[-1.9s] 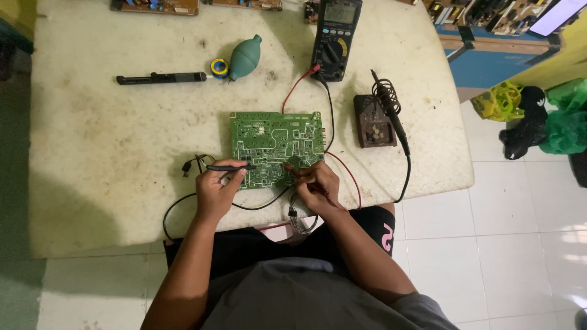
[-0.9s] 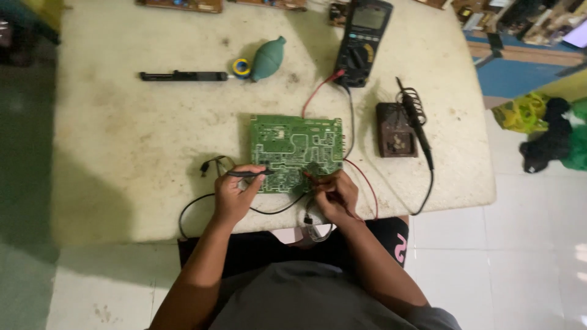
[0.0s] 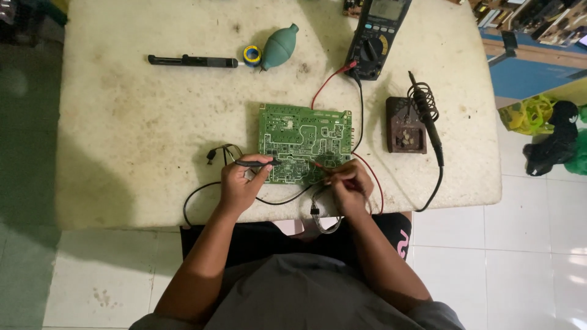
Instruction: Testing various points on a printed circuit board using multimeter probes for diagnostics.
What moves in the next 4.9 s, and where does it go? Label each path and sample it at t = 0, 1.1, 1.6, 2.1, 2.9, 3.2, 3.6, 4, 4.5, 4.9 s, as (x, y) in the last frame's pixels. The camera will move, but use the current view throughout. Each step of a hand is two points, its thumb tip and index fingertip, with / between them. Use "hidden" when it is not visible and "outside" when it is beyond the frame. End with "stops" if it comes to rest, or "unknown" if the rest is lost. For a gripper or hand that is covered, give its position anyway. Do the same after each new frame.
black multimeter probe: (256, 163) (234, 142) (253, 122) (253, 123) (247, 120) (246, 120) (245, 119) (236, 117) stops
red multimeter probe: (330, 171) (363, 159) (351, 138) stops
left hand: (271, 165)/(267, 162) (252, 146)/(243, 140) (272, 125)/(264, 122) (271, 128)/(263, 123) (263, 121)/(255, 119) (263, 120)/(256, 118) (263, 120)/(255, 116) (252, 114)/(245, 114) stops
right hand: (331, 174)/(336, 181) (373, 165)/(372, 159) (349, 140)/(352, 138) (344, 144)/(349, 145) (350, 139)/(354, 146) stops

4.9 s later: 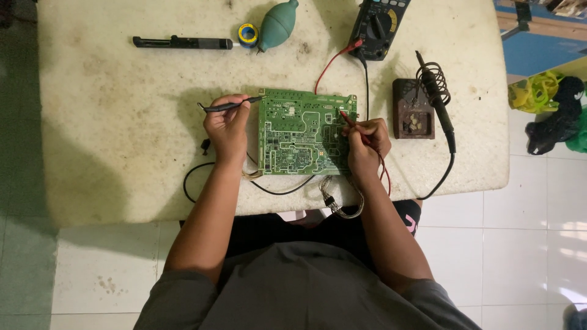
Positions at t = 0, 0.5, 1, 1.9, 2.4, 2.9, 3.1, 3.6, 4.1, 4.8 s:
black multimeter probe: (231, 105) (231, 105) (231, 106) (231, 106) (232, 107) (229, 106) (231, 106) (277, 178) (283, 179) (289, 166)
red multimeter probe: (356, 128) (355, 128) (354, 127) (354, 127) (356, 129) (369, 143) (376, 159) (371, 159) (341, 176) (336, 177)
left hand: (247, 102)/(241, 103) (247, 102)/(241, 103) (247, 102)/(241, 103) (247, 102)/(241, 102) (247, 103)/(241, 103) (244, 102)/(236, 102) (245, 102)/(236, 102) (298, 173)/(291, 174) (300, 172)/(295, 173) (304, 159)/(301, 160)
right hand: (355, 127)/(359, 134) (355, 127)/(359, 134) (356, 128)/(361, 134) (355, 128)/(359, 136) (356, 128)/(359, 134) (374, 153)/(374, 142) (376, 163)/(383, 160) (366, 161)/(369, 161) (335, 177)/(342, 182) (330, 178)/(337, 182)

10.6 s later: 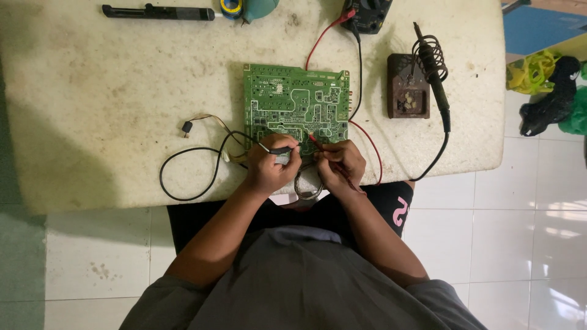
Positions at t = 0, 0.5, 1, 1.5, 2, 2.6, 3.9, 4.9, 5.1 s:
black multimeter probe: (283, 149) (283, 149) (283, 149) (282, 149) (283, 149) (282, 150) (284, 151) (313, 130) (314, 130)
red multimeter probe: (325, 151) (324, 151) (331, 150) (381, 124) (366, 126) (361, 131) stops
left hand: (297, 145)/(295, 148) (298, 145)/(296, 147) (296, 144)/(294, 146) (297, 144)/(296, 147) (299, 145)/(297, 146) (298, 145)/(296, 147) (300, 145)/(298, 147) (328, 129)/(327, 126) (327, 128)/(327, 125)
right hand: (319, 152)/(324, 156) (320, 152)/(322, 157) (328, 150)/(333, 154) (380, 128)/(388, 127) (364, 126)/(368, 130) (358, 130)/(360, 135) stops

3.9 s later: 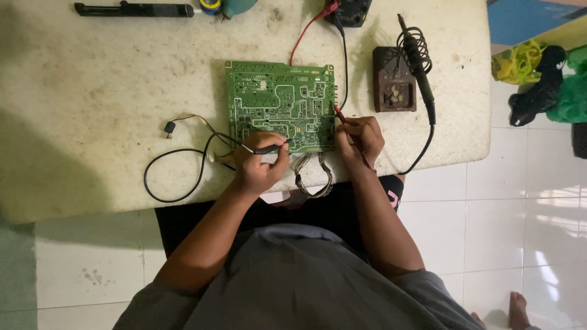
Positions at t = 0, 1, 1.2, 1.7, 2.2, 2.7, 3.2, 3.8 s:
black multimeter probe: (270, 148) (299, 127) (299, 127) (301, 126) (301, 126) (301, 126) (310, 110) (310, 107)
left hand: (286, 142)/(284, 144) (313, 125)/(312, 122) (313, 124)/(312, 121) (314, 125)/(313, 123) (313, 125)/(313, 122) (313, 126)/(313, 123) (323, 111)/(323, 107) (324, 108)/(322, 102)

